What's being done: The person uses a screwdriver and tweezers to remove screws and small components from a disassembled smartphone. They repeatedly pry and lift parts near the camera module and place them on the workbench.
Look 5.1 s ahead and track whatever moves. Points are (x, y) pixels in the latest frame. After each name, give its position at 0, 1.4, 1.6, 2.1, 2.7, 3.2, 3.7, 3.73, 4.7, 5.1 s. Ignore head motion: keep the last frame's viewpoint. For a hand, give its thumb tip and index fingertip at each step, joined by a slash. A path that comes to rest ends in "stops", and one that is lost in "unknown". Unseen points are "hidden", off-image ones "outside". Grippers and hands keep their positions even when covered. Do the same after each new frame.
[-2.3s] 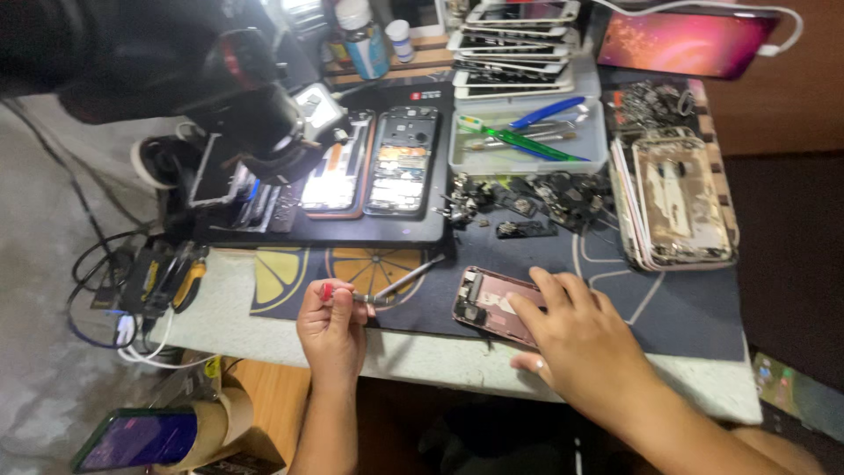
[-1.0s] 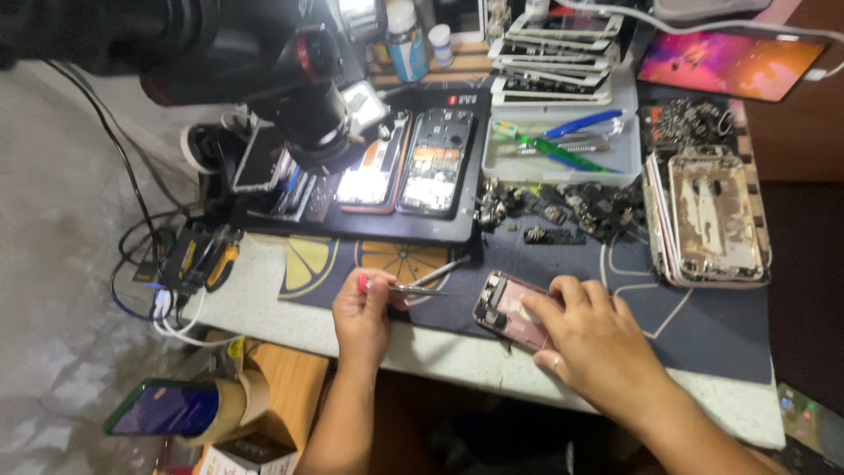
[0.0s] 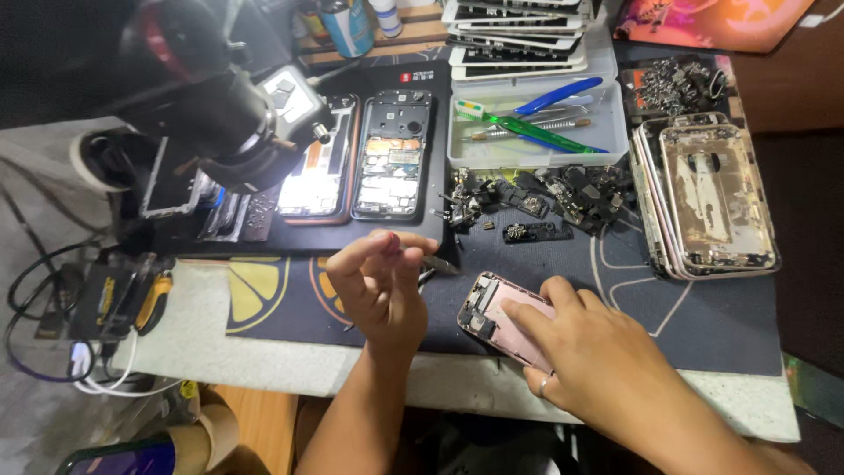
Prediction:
precision screwdriver with red cap: (425, 257) (467, 264) (468, 264) (481, 261) (472, 260) (475, 260) (474, 262) (473, 261) (485, 263) (478, 264)
left hand: (413, 251)/(379, 238) (474, 266)/(456, 247) (481, 266)/(458, 249) (493, 270)/(477, 248) (485, 268)/(463, 249) (487, 270)/(467, 248) (475, 275)/(456, 250) (480, 274)/(458, 249) (481, 270)/(473, 246) (490, 265)/(473, 241)
right hand: (533, 372)/(509, 302) (537, 382)/(515, 309) (534, 381)/(518, 311) (535, 391)/(539, 318) (541, 394)/(507, 302) (537, 390)/(514, 308) (541, 390)/(517, 311) (540, 392)/(514, 311) (502, 290)/(505, 285) (498, 294)/(501, 281)

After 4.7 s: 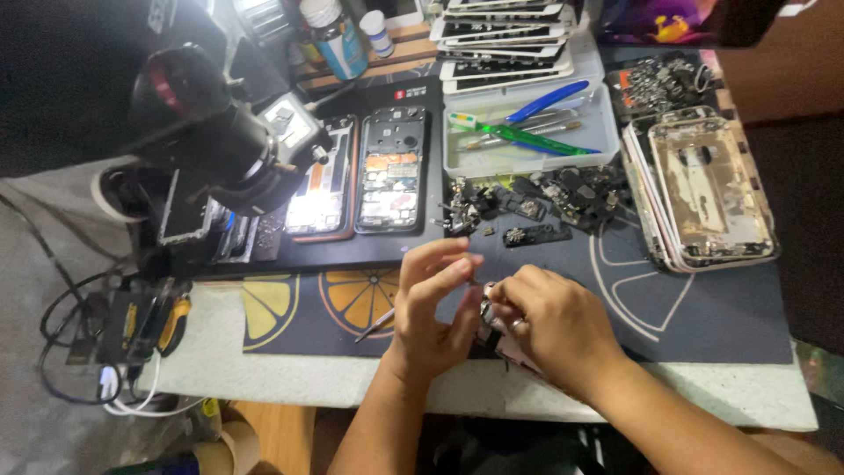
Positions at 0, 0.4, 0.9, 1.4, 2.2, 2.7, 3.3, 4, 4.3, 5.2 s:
precision screwdriver with red cap: (475, 280) (468, 281) (461, 279) (447, 273) (424, 268) (455, 281) (448, 275) (462, 284) (455, 278) (452, 278)
left hand: (473, 286)/(460, 264) (481, 281)/(459, 259) (479, 279)/(451, 256) (462, 280)/(419, 254) (440, 273)/(385, 261) (465, 282)/(439, 270) (465, 283)/(422, 263) (474, 286)/(443, 269) (470, 284)/(439, 268) (471, 280)/(434, 267)
right hand: (497, 304)/(501, 298) (494, 309)/(496, 295) (492, 309)/(492, 294) (489, 309)/(491, 294) (503, 235)/(507, 227) (522, 388)/(496, 296) (535, 382)/(516, 294) (533, 371)/(514, 295) (527, 372)/(512, 295) (517, 373)/(513, 301)

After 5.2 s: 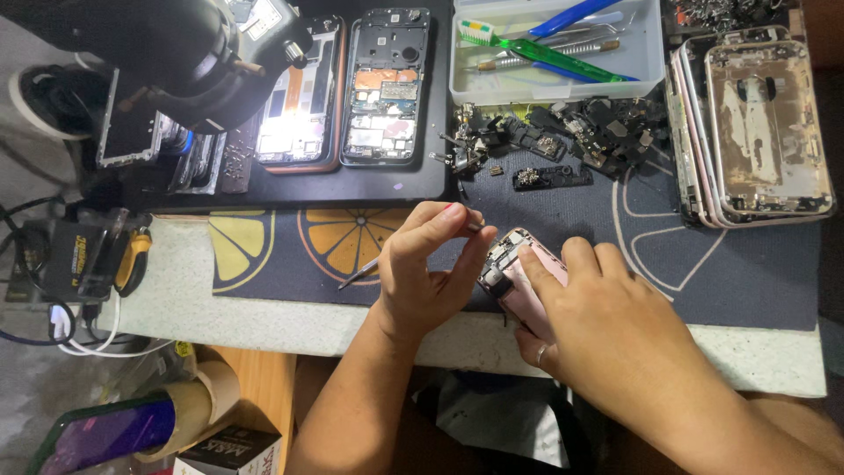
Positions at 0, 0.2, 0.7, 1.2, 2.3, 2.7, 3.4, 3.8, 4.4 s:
precision screwdriver with red cap: (471, 224) (468, 231) (474, 232) (477, 233) (497, 250) (515, 240) (496, 235) (481, 235) (440, 227)
pink phone housing: (535, 290) (538, 288) (538, 289) (540, 291) (553, 327) (561, 324) (553, 323) (547, 321) (551, 312)
left hand: (490, 228)/(452, 209) (481, 232)/(454, 215) (489, 231)/(463, 216) (491, 232)/(465, 217) (516, 244)/(493, 223) (524, 244)/(514, 219) (506, 235)/(495, 203) (499, 231)/(474, 207) (460, 223)/(397, 220)
right hand: (529, 331)/(530, 254) (538, 337)/(526, 246) (534, 335)/(528, 248) (535, 334)/(528, 249) (509, 264)/(513, 253) (512, 264)/(515, 252) (510, 267)/(509, 242) (506, 266)/(509, 248) (512, 239)/(515, 231)

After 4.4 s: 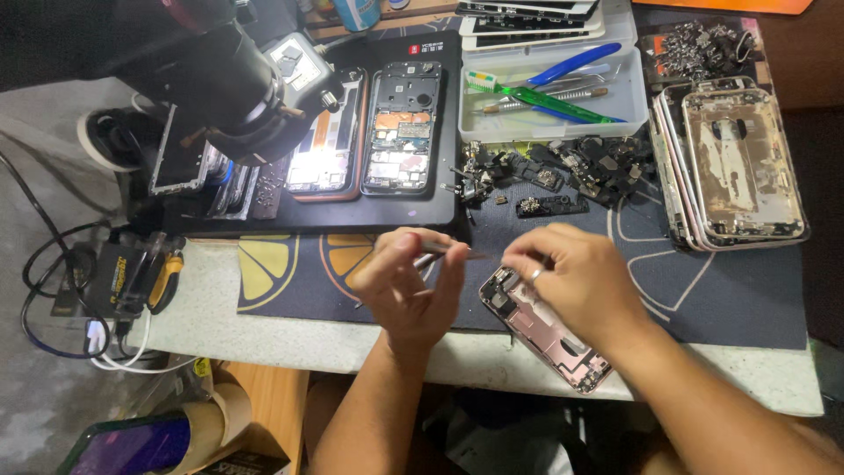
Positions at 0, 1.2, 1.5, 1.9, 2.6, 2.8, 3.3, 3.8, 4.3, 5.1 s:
precision screwdriver with red cap: (442, 248) (469, 251) (483, 250) (483, 251) (487, 261) (491, 251) (486, 258) (488, 253) (485, 257) (432, 246)
pink phone housing: (546, 330) (538, 312) (542, 312) (542, 312) (542, 311) (543, 310) (541, 309) (547, 311) (545, 311) (535, 318)
left hand: (460, 245)/(404, 240) (487, 256)/(447, 234) (499, 255)/(468, 227) (498, 254)/(473, 231) (513, 265)/(480, 239) (499, 261)/(476, 233) (505, 259)/(480, 231) (501, 261)/(473, 233) (502, 259)/(474, 233) (457, 250)/(393, 238)
right hand: (509, 262)/(512, 254) (548, 370)/(532, 285) (549, 372)/(530, 288) (550, 372)/(535, 290) (551, 370)/(534, 288) (550, 373)/(535, 287) (551, 373)/(533, 285) (555, 373)/(531, 285) (557, 360)/(533, 285) (514, 259)/(515, 248)

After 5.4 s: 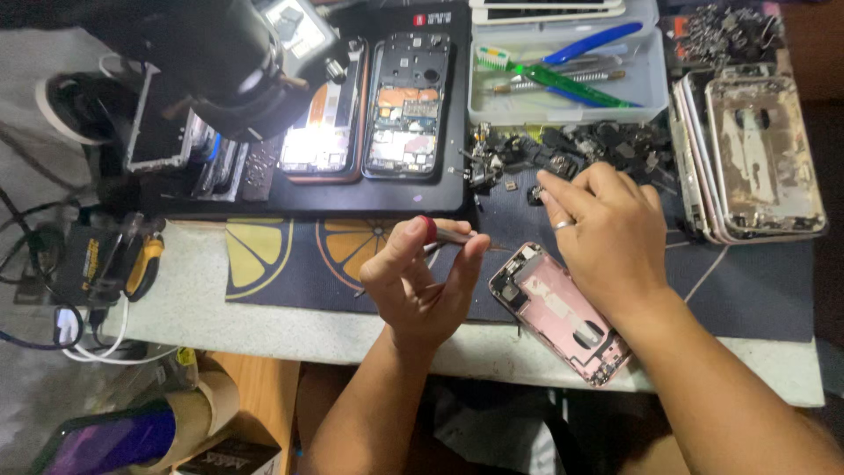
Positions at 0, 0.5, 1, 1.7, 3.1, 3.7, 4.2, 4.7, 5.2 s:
precision screwdriver with red cap: (454, 237) (452, 228) (496, 245) (524, 252) (552, 261) (545, 264) (521, 253) (487, 242) (459, 239)
pink phone housing: (561, 314) (558, 302) (576, 310) (580, 308) (580, 309) (580, 309) (576, 307) (567, 316) (567, 316)
left hand: (479, 239)/(416, 230) (476, 229)/(420, 219) (508, 255)/(468, 228) (533, 263)/(508, 227) (543, 266)/(545, 240) (542, 275)/(538, 246) (532, 261)/(505, 233) (495, 248)/(446, 229) (479, 243)/(425, 227)
right hand: (542, 200)/(538, 179) (561, 371)/(564, 278) (573, 377)/(589, 295) (578, 373)/(589, 289) (577, 374)/(586, 294) (575, 374)/(584, 287) (576, 376)/(580, 288) (552, 293)/(553, 261) (544, 210)/(545, 197)

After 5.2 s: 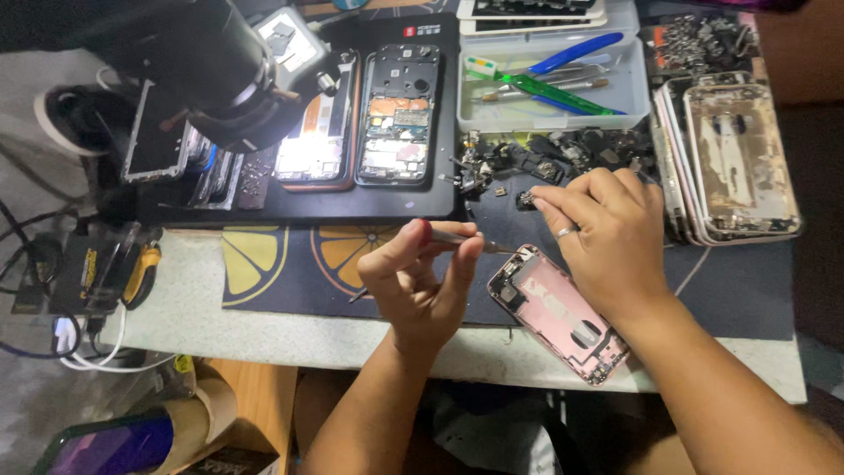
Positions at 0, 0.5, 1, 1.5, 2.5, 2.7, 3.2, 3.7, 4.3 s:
precision screwdriver with red cap: (454, 239) (488, 250) (508, 244) (509, 242) (507, 244) (507, 243) (511, 243) (519, 244) (541, 231)
pink phone housing: (558, 314) (553, 305) (559, 299) stops
left hand: (474, 242)/(421, 227) (505, 253)/(471, 240) (518, 251)/(494, 226) (516, 252)/(500, 218) (515, 254)/(485, 232) (516, 251)/(486, 229) (520, 252)/(494, 233) (525, 254)/(511, 230) (534, 243)/(532, 219)
right hand: (537, 209)/(538, 196) (557, 343)/(565, 265) (562, 362)/(550, 276) (561, 362)/(541, 268) (564, 363)/(541, 267) (559, 357)/(542, 267) stops

